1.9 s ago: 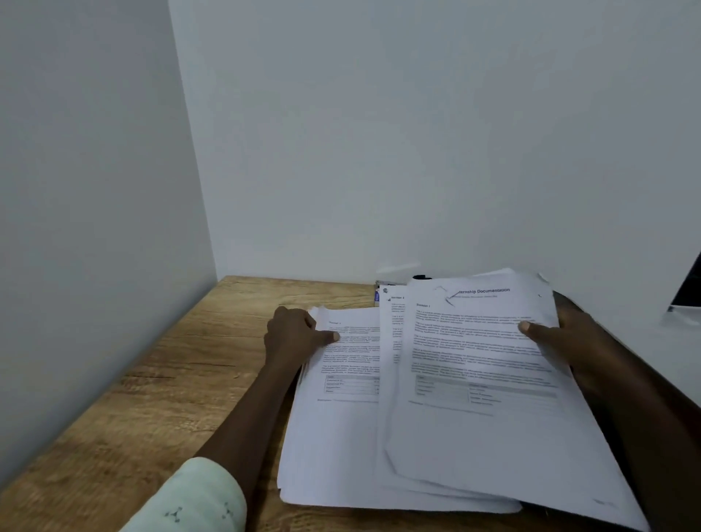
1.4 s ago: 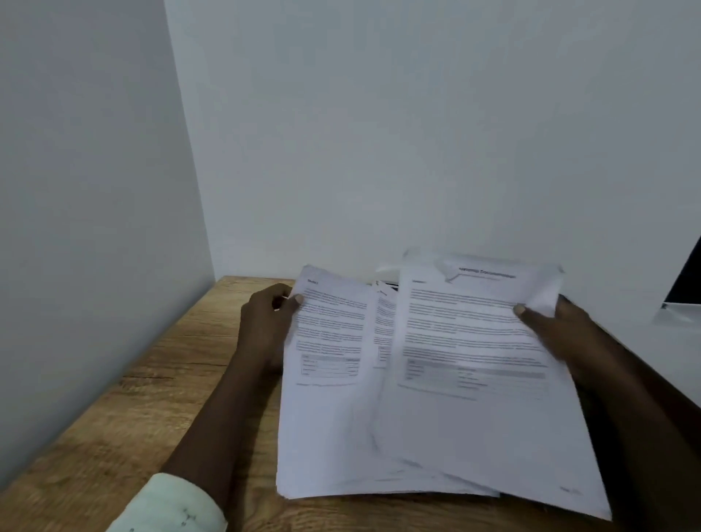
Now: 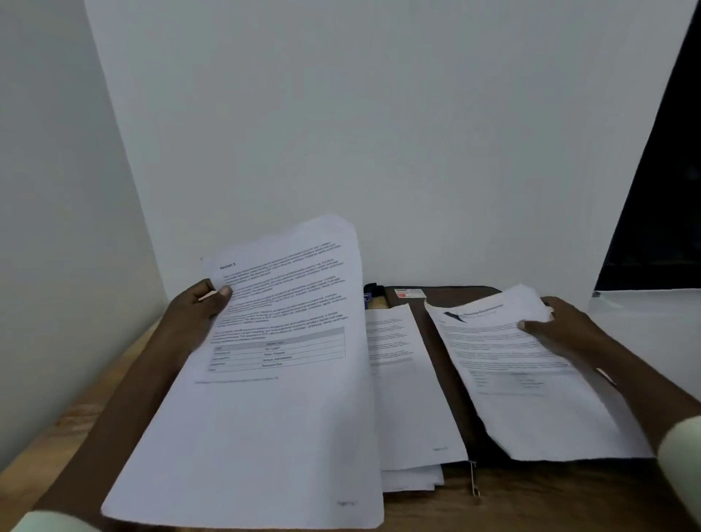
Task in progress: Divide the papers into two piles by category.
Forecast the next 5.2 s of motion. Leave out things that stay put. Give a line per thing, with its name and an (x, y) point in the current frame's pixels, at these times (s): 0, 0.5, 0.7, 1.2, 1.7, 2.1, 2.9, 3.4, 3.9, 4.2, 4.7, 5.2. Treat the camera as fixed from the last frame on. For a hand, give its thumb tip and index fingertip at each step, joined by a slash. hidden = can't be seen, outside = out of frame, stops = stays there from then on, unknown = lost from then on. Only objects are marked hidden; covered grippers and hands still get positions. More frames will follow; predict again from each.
printed papers with torn title page: (526, 378) (534, 374) (534, 374) (528, 392) (461, 247) (503, 365) (527, 418) (527, 418) (527, 418) (509, 374) (480, 305) (452, 238)
printed Section 2 sheets: (274, 378) (304, 378) (309, 370) (320, 388) (318, 383) (321, 363) (393, 318) (508, 233) (497, 351) (500, 360) (493, 355) hidden
left hand: (228, 290)/(238, 283) (257, 297)/(264, 294) (261, 293)/(268, 288) (264, 321)/(264, 320) (260, 312)/(265, 310) (261, 306)/(267, 305) (310, 295)/(311, 287) (366, 311)/(368, 310) (400, 327)/(401, 326) (412, 332)/(412, 332) (406, 334)/(408, 333) (398, 315)/(395, 319)
right hand: (517, 328)/(528, 310) (408, 392)/(378, 353) (383, 411)/(370, 385) (418, 338)/(451, 330) (511, 209)/(507, 202) (534, 337)/(534, 340) (481, 312)/(458, 309) (565, 296)/(525, 260) (459, 368)/(466, 383) (418, 400)/(473, 419) (449, 402)/(463, 405) (502, 244)/(495, 243)

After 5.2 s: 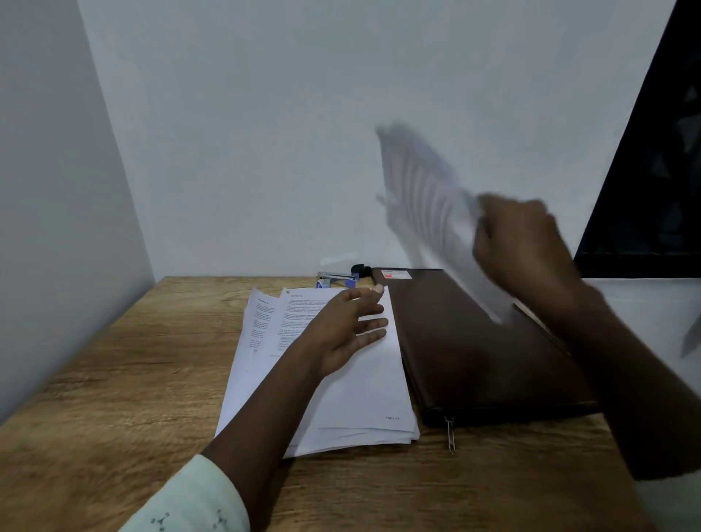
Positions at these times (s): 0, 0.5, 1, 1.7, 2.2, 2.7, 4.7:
printed papers with torn title page: (438, 214) (375, 245) (415, 315) (452, 297) (419, 307) (406, 314) (471, 295)
printed white sheet: (350, 378) (350, 378) (350, 378) (350, 378) (303, 339) (274, 327) (363, 316)
left hand: (385, 288)/(382, 293) (228, 205)/(292, 224) (317, 264)/(322, 260) (282, 314)/(266, 310) (246, 312)/(236, 310) (242, 288)/(227, 289) (298, 261)/(290, 270)
right hand: (484, 220)/(477, 220) (442, 278)/(417, 268) (438, 281)/(431, 268) (453, 289)/(441, 271) (421, 294)/(412, 277) (409, 290)/(395, 272) (471, 261)/(458, 249)

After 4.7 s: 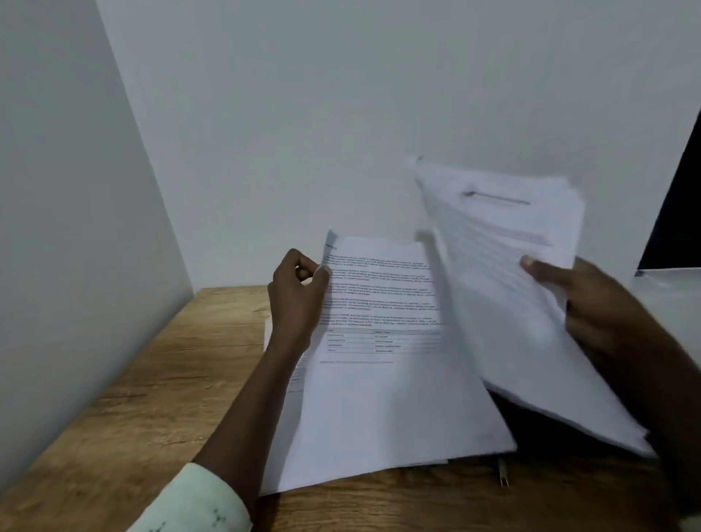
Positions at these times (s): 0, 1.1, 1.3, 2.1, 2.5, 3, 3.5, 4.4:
printed papers with torn title page: (520, 302) (519, 266) (544, 269) (514, 314) (489, 342) (481, 319) (473, 326) (472, 342)
printed white sheet: (383, 351) (379, 314) (381, 311) (366, 330) (357, 353) (397, 426) (350, 338) hidden
printed white sheet: hidden (366, 421) (366, 421) (366, 421) (366, 421) (366, 421) (366, 421) (334, 392)
left hand: (325, 270)/(316, 280) (404, 348)/(366, 285) (434, 379)/(396, 285) (313, 337)/(326, 320) (342, 310)/(340, 322) (363, 326)/(361, 334) (323, 307)/(331, 299) (292, 294)/(293, 295)
right hand: (518, 262)/(502, 248) (558, 272)/(559, 271) (542, 267)/(553, 277) (527, 265)/(519, 255) (510, 300)/(508, 284) (504, 291)/(491, 270) (507, 288)/(493, 266) (497, 275)/(493, 274)

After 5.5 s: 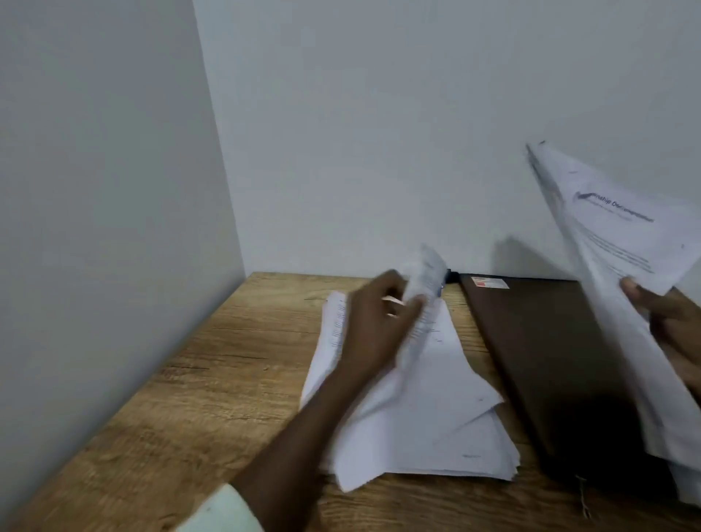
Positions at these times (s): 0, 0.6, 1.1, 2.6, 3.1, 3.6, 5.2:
printed papers with torn title page: (624, 296) (613, 336) (572, 325) (499, 225) (512, 294) (528, 281) hidden
printed white sheet: (416, 378) (540, 281) (473, 320) hidden hidden hidden hidden
printed white sheet: hidden (420, 404) (420, 404) (420, 404) (420, 404) (375, 343) hidden
left hand: (416, 299)/(404, 308) (504, 242)/(512, 244) (439, 257)/(456, 275) (468, 276)/(459, 263) (355, 337)/(320, 318) (322, 286)/(322, 286) (344, 311)/(316, 313)
right hand: (626, 277)/(600, 263) (653, 281)/(622, 275) (577, 262)/(564, 262) (561, 246)/(553, 238) (558, 290)/(537, 276) (569, 283)/(553, 267) unknown

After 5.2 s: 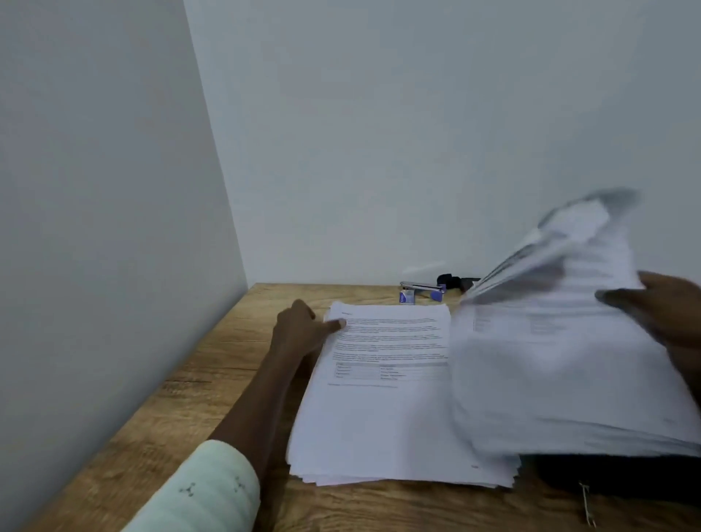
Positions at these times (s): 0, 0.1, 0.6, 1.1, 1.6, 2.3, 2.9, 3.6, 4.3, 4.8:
printed papers with torn title page: hidden (561, 346) (559, 298) (457, 334) (479, 272) (438, 248) (429, 243) (438, 251) (537, 322) (515, 317)
printed white sheet: (383, 389) (383, 389) (365, 362) (363, 343) hidden hidden hidden hidden hidden hidden
printed white sheet: hidden hidden hidden hidden hidden (401, 404) (401, 404) (401, 404) (384, 387) (367, 368)
left hand: (346, 319)/(318, 322) (347, 335)/(318, 337) (317, 296)/(318, 307) (368, 265)/(375, 270) (406, 225)/(414, 203) (395, 254)/(390, 237) (391, 274)/(387, 260) (411, 309)/(402, 297) (349, 339)/(328, 325) (329, 307)/(326, 315)

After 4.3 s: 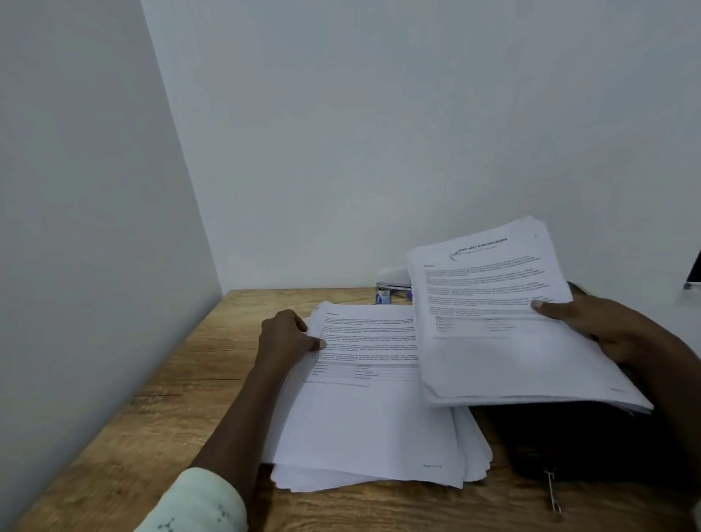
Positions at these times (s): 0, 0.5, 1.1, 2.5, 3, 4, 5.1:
printed papers with torn title page: (504, 318) (483, 314) (421, 322) (469, 236) (457, 265) (447, 294) (390, 335)
printed white sheet: (361, 389) (343, 372) (325, 341) hidden hidden hidden hidden
printed white sheet: hidden hidden hidden (371, 392) (336, 338) hidden hidden
left hand: (325, 344)/(304, 331) (304, 313)/(301, 321) (321, 300)/(321, 280) (335, 342)/(312, 325) (299, 294)/(296, 283) (283, 268)/(304, 288) (302, 271)/(320, 288)
right hand: (532, 307)/(522, 297) (503, 297)/(493, 289) (453, 300)/(442, 288) (514, 242)/(511, 222) (494, 266)/(479, 247) (486, 272)/(482, 266) (440, 305)/(429, 293)

